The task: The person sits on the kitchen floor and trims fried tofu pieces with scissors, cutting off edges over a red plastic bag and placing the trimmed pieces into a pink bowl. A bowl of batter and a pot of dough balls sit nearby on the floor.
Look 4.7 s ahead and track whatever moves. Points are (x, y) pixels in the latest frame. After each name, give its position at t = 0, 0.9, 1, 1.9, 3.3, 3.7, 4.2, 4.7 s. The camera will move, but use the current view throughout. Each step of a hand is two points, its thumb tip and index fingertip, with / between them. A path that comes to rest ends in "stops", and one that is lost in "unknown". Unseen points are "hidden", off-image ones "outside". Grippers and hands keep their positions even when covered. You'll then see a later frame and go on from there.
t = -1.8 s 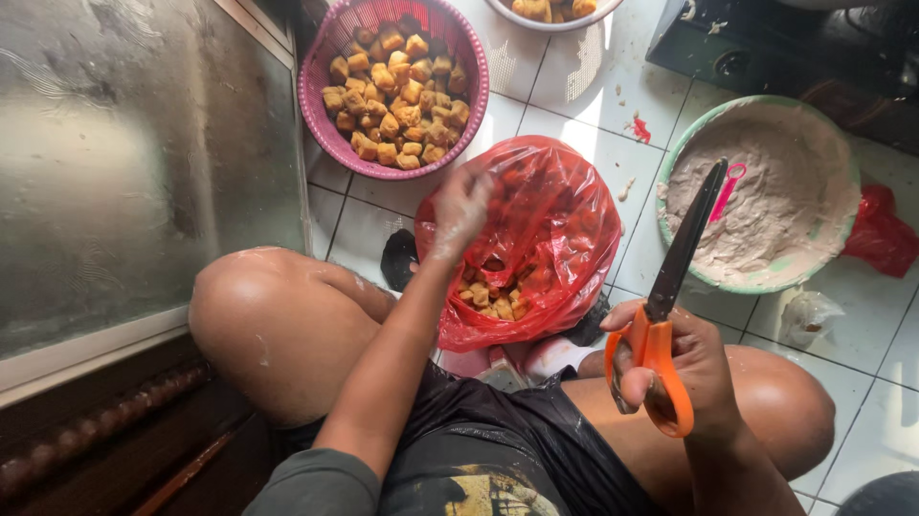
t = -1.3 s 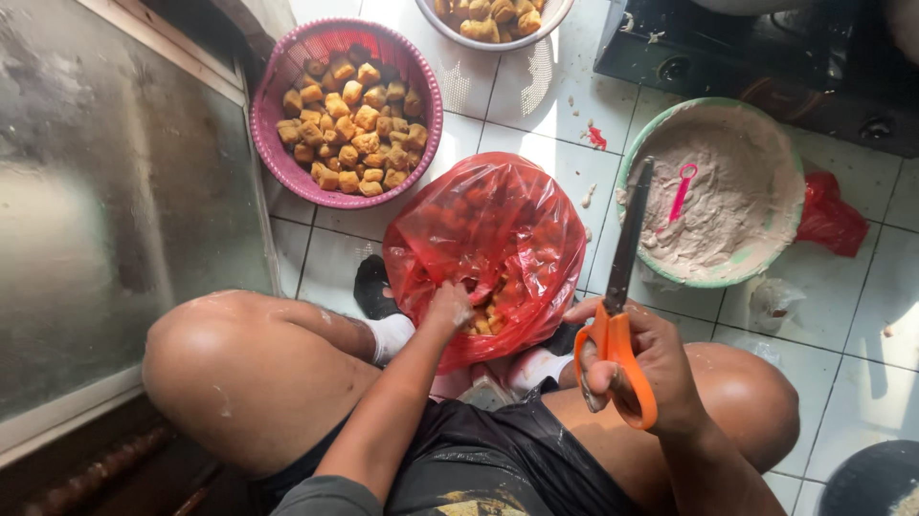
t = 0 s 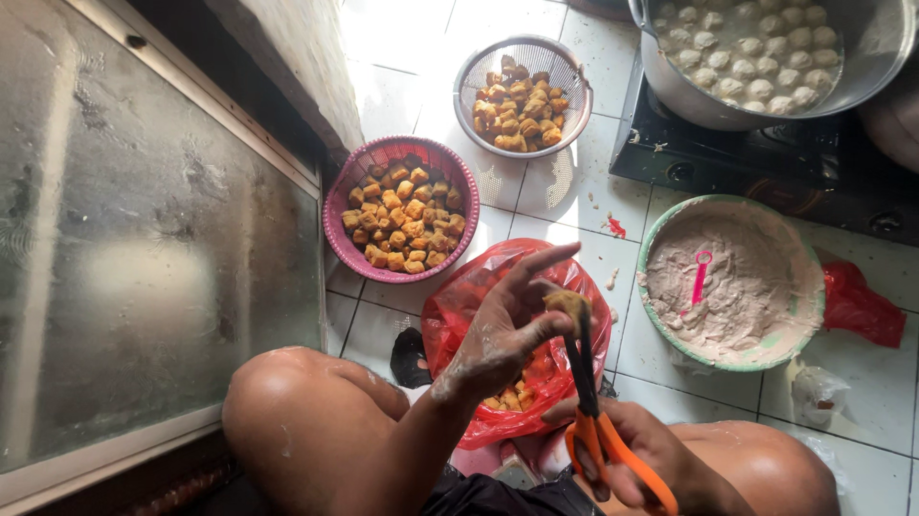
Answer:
orange-handled scissors: (589, 410) (651, 386) (648, 386) (616, 394) (598, 432) (599, 426) (639, 399) (645, 386)
fried tofu piece: hidden hidden hidden (568, 311) (562, 316) (551, 323) hidden hidden
left hand: (567, 323)/(568, 247) (508, 389)/(508, 362) (511, 384)/(506, 365) (564, 306)/(575, 316) (554, 312)/(565, 267) (543, 329)/(521, 260) (516, 383)/(509, 377) (526, 428)/(515, 393)
right hand: (622, 477)/(555, 417) (646, 429)/(609, 387) (647, 433)/(613, 390) (612, 445)/(581, 398) (652, 500)/(549, 441) (599, 488)/(574, 440) (633, 451)/(603, 406) (641, 436)/(608, 393)

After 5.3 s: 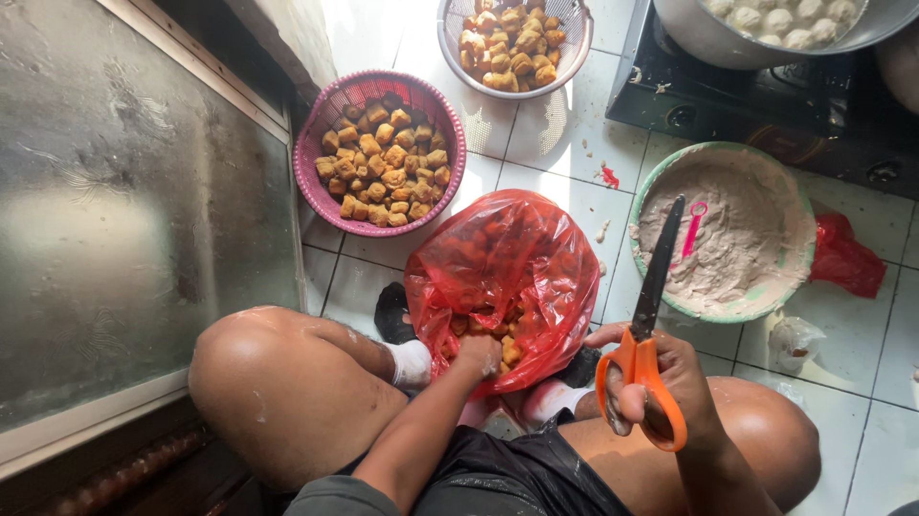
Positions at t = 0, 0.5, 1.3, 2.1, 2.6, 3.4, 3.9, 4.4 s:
orange-handled scissors: (639, 337) (588, 374) (612, 326) (572, 349) (627, 312) (575, 386) (620, 351) (611, 346)
fried tofu piece: hidden (535, 217) (525, 259) (541, 272) hidden hidden hidden hidden
fried tofu piece: hidden hidden (516, 282) (506, 277) (591, 315) (561, 317) hidden hidden
left hand: (507, 372)/(488, 356) (523, 234)/(541, 228) (505, 222)/(538, 222) (533, 263)/(532, 223) (582, 307)/(586, 270) (558, 318)/(553, 306) (502, 292)/(507, 291) (527, 378)/(515, 342)
right hand: (635, 392)/(595, 345) (658, 456)/(542, 419) (586, 368)/(579, 342) (564, 407)/(548, 369) (588, 338)/(587, 327) (569, 457)/(542, 407) (603, 409)/(585, 364) (586, 408)/(577, 360)

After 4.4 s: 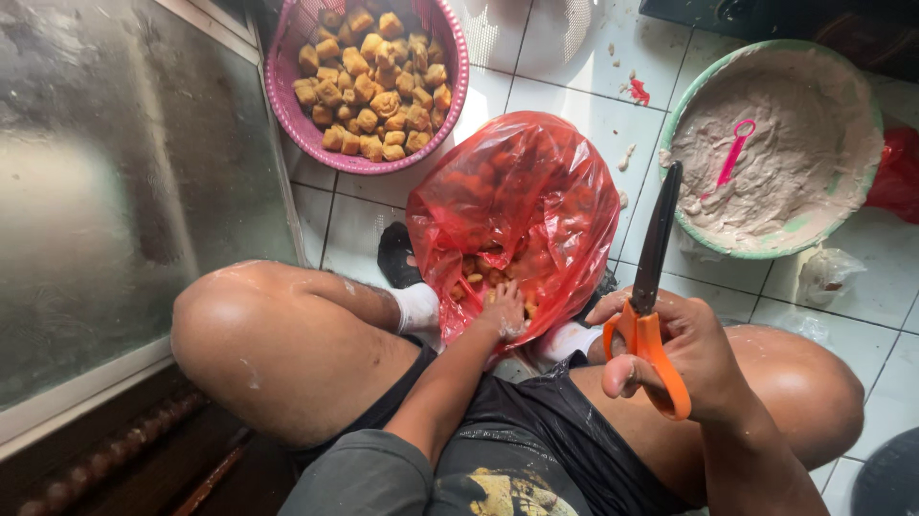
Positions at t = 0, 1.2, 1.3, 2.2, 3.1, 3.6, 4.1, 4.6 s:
orange-handled scissors: (640, 311) (628, 320) (621, 314) (678, 296) (661, 277) (691, 268) (613, 363) (596, 368)
fried tofu piece: hidden hidden (528, 260) (593, 224) (496, 166) (612, 276) (558, 210) (555, 234)
fried tofu piece: hidden hidden hidden (548, 230) (565, 258) (575, 275) (511, 217) (504, 225)
left hand: (538, 320)/(525, 283) (530, 294)/(515, 278) (550, 263)/(537, 264) (588, 227)/(601, 214) (468, 160)/(491, 145) (609, 286)/(635, 237) (540, 231)/(558, 210) (534, 239)/(555, 226)
right hand: (607, 384)/(598, 324) (590, 374)/(586, 327) (583, 361)/(591, 320) (611, 336)/(620, 288) (613, 324)/(612, 281) (637, 297)/(638, 292) (682, 481)/(566, 386) (670, 485)/(559, 398)

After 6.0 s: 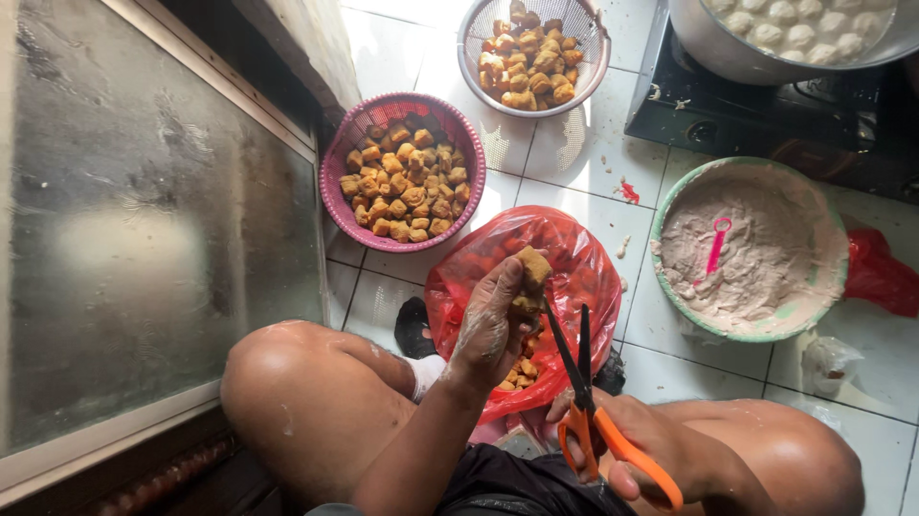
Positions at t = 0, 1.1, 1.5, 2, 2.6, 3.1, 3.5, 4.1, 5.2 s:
orange-handled scissors: (583, 398) (572, 408) (574, 402) (578, 398) (585, 389) (633, 333) (635, 350) (580, 404) (602, 359)
fried tofu piece: (526, 304) (522, 272) (528, 279) (548, 310) (553, 326) hidden hidden hidden hidden
fried tofu piece: hidden hidden hidden hidden hidden (591, 339) (583, 310) (530, 278) (546, 298)
left hand: (510, 263)/(539, 259) (493, 267)/(531, 232) (513, 277)/(529, 249) (530, 301)/(544, 292) (538, 322)/(542, 321) (576, 323)/(596, 274) (566, 309)/(572, 300) (513, 287)/(532, 277) (541, 293)/(544, 293)
right hand: (634, 481)/(558, 425) (638, 491)/(542, 442) (631, 491)/(547, 430) (630, 482)/(558, 427) (578, 459)/(569, 410) (593, 356)/(594, 346) (604, 388)/(595, 365) (636, 488)/(542, 435) (583, 405)/(564, 376)

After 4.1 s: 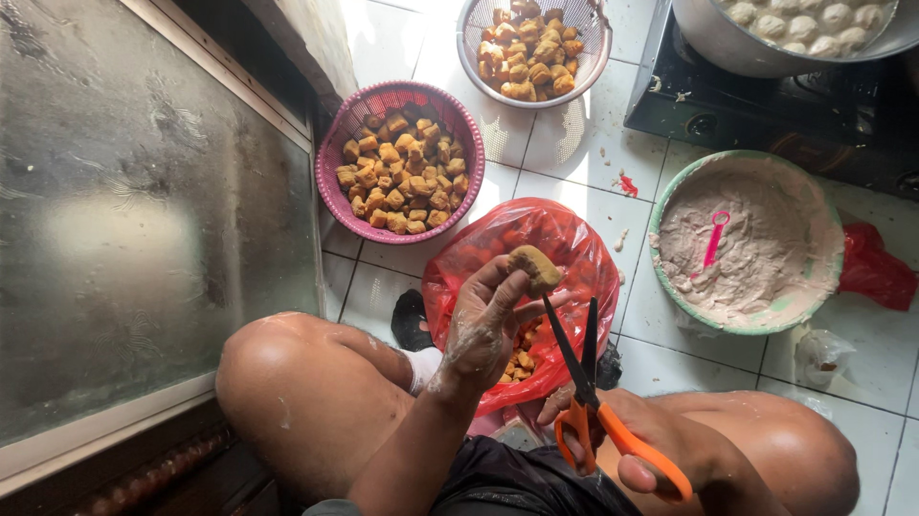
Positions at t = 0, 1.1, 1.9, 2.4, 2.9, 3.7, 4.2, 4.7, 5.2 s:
orange-handled scissors: (586, 394) (605, 350) (597, 351) (602, 347) (599, 340) (634, 340) (649, 333) (667, 336) (637, 310)
fried tofu piece: (536, 268) (547, 290) hidden hidden hidden hidden hidden hidden hidden
fried tofu piece: hidden hidden hidden hidden hidden hidden (599, 182) (625, 272) hidden
fried tofu piece: hidden hidden hidden hidden hidden hidden (552, 235) (587, 322) (566, 296)
left hand: (519, 277)/(537, 267) (542, 285)/(545, 285) (516, 363)/(501, 315) (531, 379)/(515, 326) (560, 350)/(519, 305) (545, 355)/(533, 356) (577, 181)/(602, 169) (607, 274)/(617, 260) (564, 249)/(550, 217)
right hand: (645, 476)/(546, 425) (587, 395)/(567, 367) (583, 398)/(564, 365) (588, 395)/(569, 362) (578, 388)/(561, 355) (597, 371)/(620, 333) (662, 415)/(594, 347) (674, 421)/(640, 381) (600, 356)/(612, 337)

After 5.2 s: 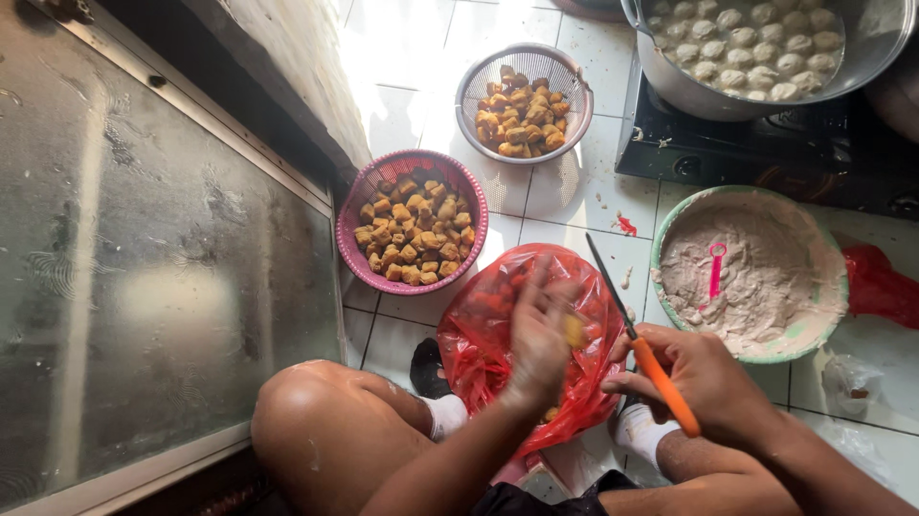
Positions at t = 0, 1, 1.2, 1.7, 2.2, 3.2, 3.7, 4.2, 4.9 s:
orange-handled scissors: (635, 338) (624, 378) (624, 377) (677, 347) (675, 361) (621, 375) (611, 381) (598, 380) (605, 312)
fried tofu piece: (572, 331) (562, 281) (561, 291) hidden hidden hidden hidden hidden hidden
fried tofu piece: hidden hidden hidden hidden hidden (544, 261) (530, 272) (515, 269) hidden
left hand: (564, 288)/(551, 261) (553, 294)/(570, 287) (560, 310)/(569, 303) (518, 316)/(527, 325) (530, 425)/(534, 382) (532, 270)/(540, 250) (520, 284)/(529, 262) (504, 282)/(513, 262) (461, 255)/(464, 229)
right hand: (606, 384)/(616, 366) (697, 442)/(624, 442) (649, 458)/(615, 423) (685, 402)/(651, 387) (674, 435)/(651, 394) (666, 434)/(588, 406) (667, 436)/(587, 424) (645, 435)/(606, 437) (576, 359)/(581, 346)

